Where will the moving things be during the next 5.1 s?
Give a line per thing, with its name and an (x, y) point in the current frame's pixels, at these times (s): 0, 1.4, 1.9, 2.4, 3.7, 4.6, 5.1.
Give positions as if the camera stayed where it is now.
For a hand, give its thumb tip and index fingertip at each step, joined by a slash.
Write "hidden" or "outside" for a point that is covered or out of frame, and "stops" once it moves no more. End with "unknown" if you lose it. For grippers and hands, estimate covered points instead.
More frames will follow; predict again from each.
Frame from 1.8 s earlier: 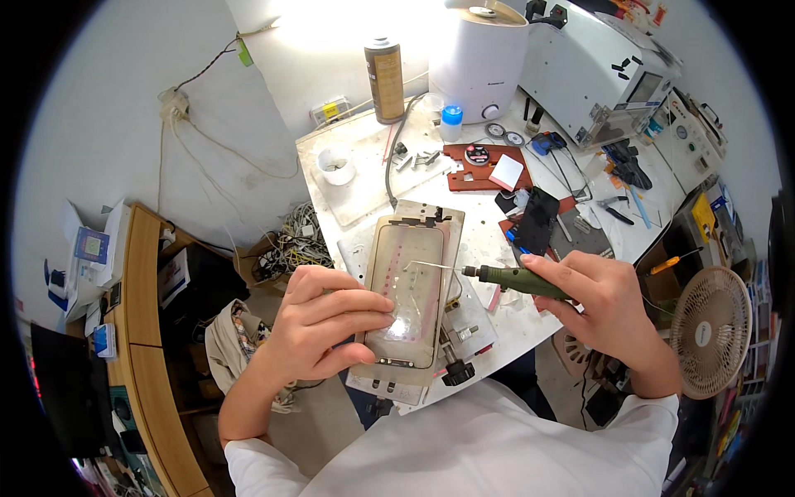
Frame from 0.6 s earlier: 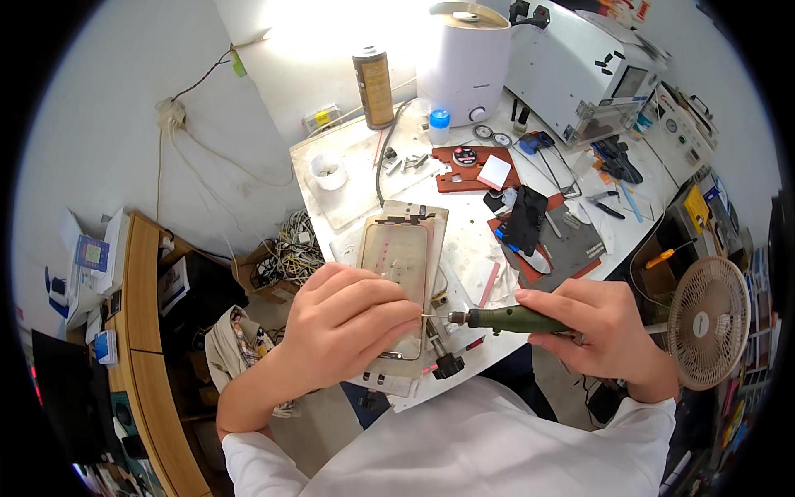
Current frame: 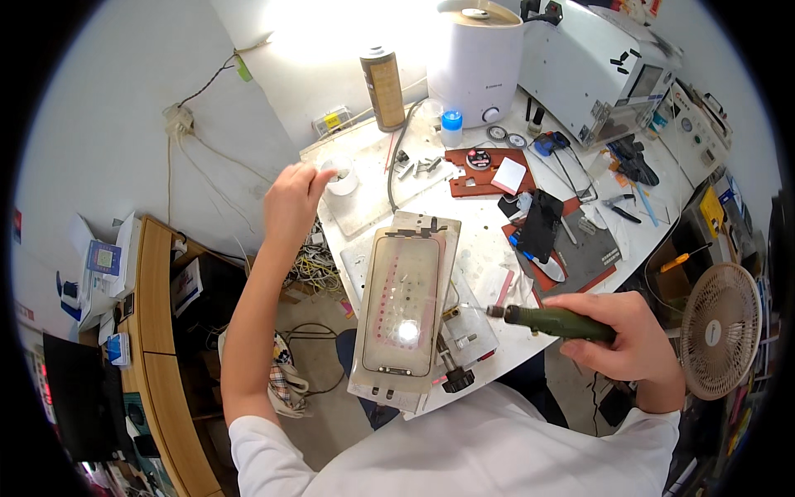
green rotary tool: (551, 322) (514, 291) (510, 298) (508, 308) (509, 316) (509, 306) (511, 336)
left hand: (322, 176)/(316, 181) (368, 333)/(374, 300) (380, 354)/(377, 314) (382, 349)/(375, 314) (385, 327)/(377, 309) (382, 323)/(373, 310) (390, 328)/(390, 317)
right hand: (568, 350)/(552, 303) (545, 308)/(528, 268) (541, 318)/(522, 279) (538, 327)/(518, 289) (542, 335)/(524, 296) (537, 328)/(521, 287) (540, 362)/(520, 313)

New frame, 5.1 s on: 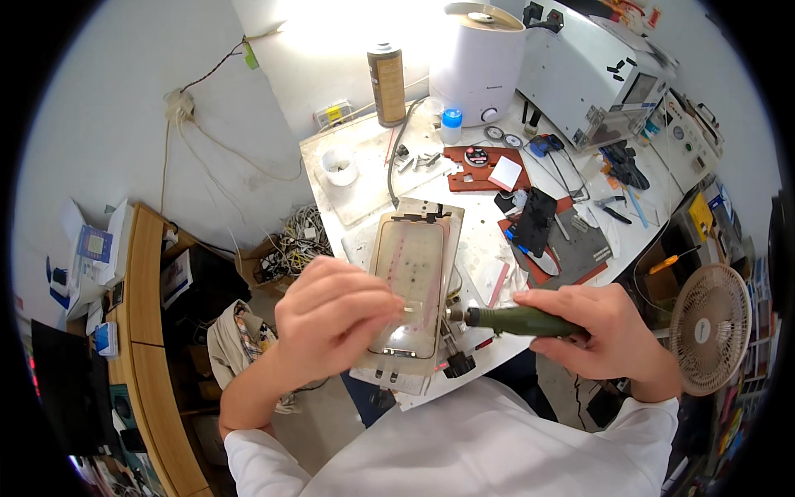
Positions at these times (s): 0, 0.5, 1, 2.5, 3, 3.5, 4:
green rotary tool: (512, 321) (577, 292) (530, 309) (532, 330) (523, 345) (568, 310) (533, 336)
left hand: (394, 312)/(395, 299) (311, 166)/(313, 170) (335, 153)/(335, 147) (395, 344)/(382, 305) (411, 340)/(414, 330) (313, 162)/(308, 171) (324, 150)/(325, 140)
right hand: (539, 347)/(521, 297) (584, 323)/(570, 277) (557, 328)/(544, 284) (555, 350)/(544, 310) (546, 370)/(531, 323) (577, 340)/(563, 295) (558, 344)/(547, 312)

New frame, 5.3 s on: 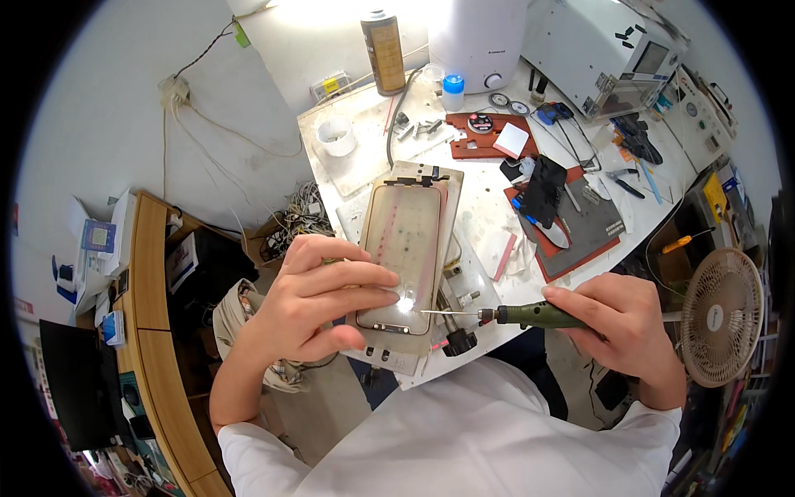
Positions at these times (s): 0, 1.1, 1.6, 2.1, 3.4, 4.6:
green rotary tool: (537, 316) (540, 326) (528, 315) (533, 327) (522, 287) (518, 315)
left hand: (372, 348)/(379, 296) (378, 335)/(381, 295) (384, 319)/(385, 294) (387, 313)/(386, 289) (373, 338)/(333, 309) (398, 325)/(375, 289)
right hand: (565, 328)/(552, 291) (562, 340)/(551, 303) (555, 329)/(543, 293) (555, 344)/(546, 305) (554, 310)/(537, 266) (546, 336)/(536, 288)

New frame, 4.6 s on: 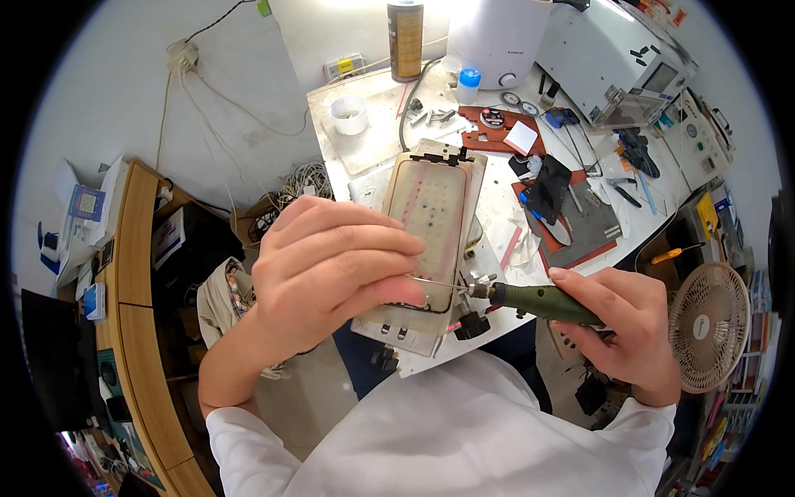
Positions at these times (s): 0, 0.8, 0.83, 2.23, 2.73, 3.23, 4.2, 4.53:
green rotary tool: (534, 299) (552, 332) (579, 319) (532, 282) (526, 293) (527, 309) (569, 330) (543, 293)
left hand: (421, 301)/(401, 260) (346, 293)/(321, 277) (305, 256)/(286, 246) (355, 254)/(386, 226) (364, 313)/(385, 261) (365, 310)/(386, 257) (299, 254)/(291, 251) (356, 256)/(339, 255)
right hand: (558, 322)/(556, 271) (579, 356)/(551, 316) (590, 341)/(564, 302) (559, 301)/(546, 256) (554, 314)/(540, 270) (553, 329)/(541, 289) (590, 356)/(560, 311) (570, 315)/(559, 268)

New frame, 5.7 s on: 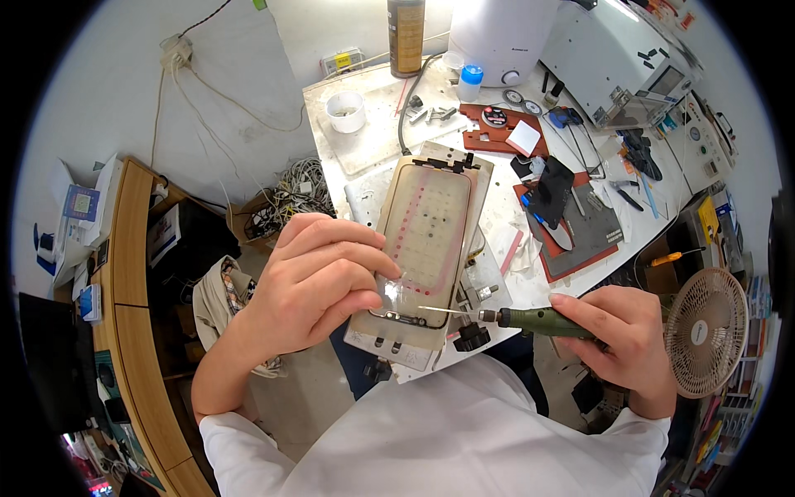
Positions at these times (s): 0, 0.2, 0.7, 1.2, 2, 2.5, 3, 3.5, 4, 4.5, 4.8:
green rotary tool: (539, 321) (537, 326) (524, 293) (517, 315) (538, 310) (539, 325) (614, 277) (612, 282) (561, 303) (556, 306) (551, 317)
left hand: (386, 304)/(367, 286) (391, 307)/(357, 294) (378, 269)/(347, 277) (384, 272)/(349, 278) (410, 297)/(407, 277) (386, 287)/(364, 279) (337, 97)/(336, 90) (319, 114)/(325, 117) (415, 391)/(391, 384) (430, 359)/(417, 297) (430, 378)/(416, 292)
right hand: (565, 342)/(554, 302) (566, 344)/(554, 304) (555, 318)/(546, 274) (545, 335)/(535, 291) (561, 336)/(559, 284) (561, 352)/(554, 297) (617, 313)/(612, 265) (612, 314)/(611, 264) (578, 331)/(579, 278) (582, 324)/(577, 284) (579, 335)/(574, 296)

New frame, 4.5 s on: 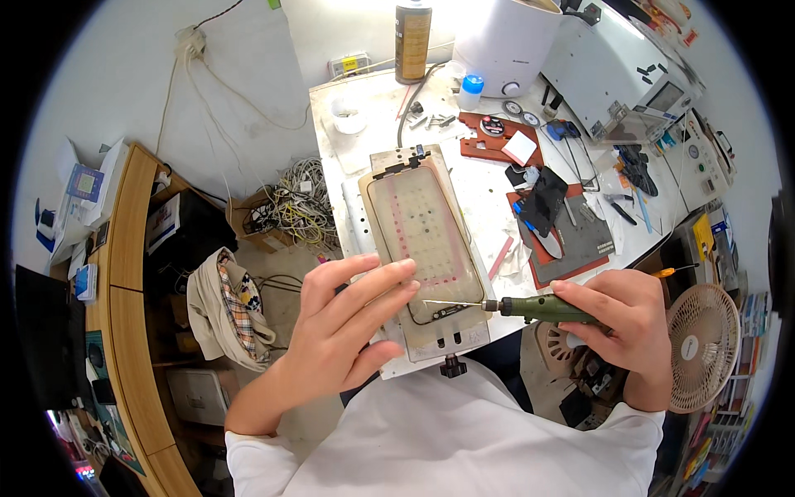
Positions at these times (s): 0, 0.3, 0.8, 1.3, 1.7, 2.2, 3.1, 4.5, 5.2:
green rotary tool: (540, 308) (535, 319) (535, 327) (517, 365) (525, 382) (606, 322) (568, 304) (591, 237) (576, 228)
rotating clamp plate with phone glass: (424, 242) (424, 242) (424, 242) (424, 242) (424, 242) (424, 242) (424, 242) (438, 224) (436, 234)
left hand: (412, 350)/(404, 290) (410, 367)/(402, 286) (398, 343)/(404, 279) (398, 367)/(389, 358) (309, 323)/(307, 327) (339, 90)/(337, 84) (415, 388)/(438, 381) (500, 325)/(467, 250) (501, 330)/(468, 257)
right hand: (566, 328)/(562, 286) (564, 338)/(559, 297) (561, 342)/(554, 300) (540, 383)/(530, 337) (556, 399)/(540, 355) (605, 348)/(597, 307) (529, 339)/(543, 300) (604, 257)/(594, 215) (601, 236)/(585, 208)

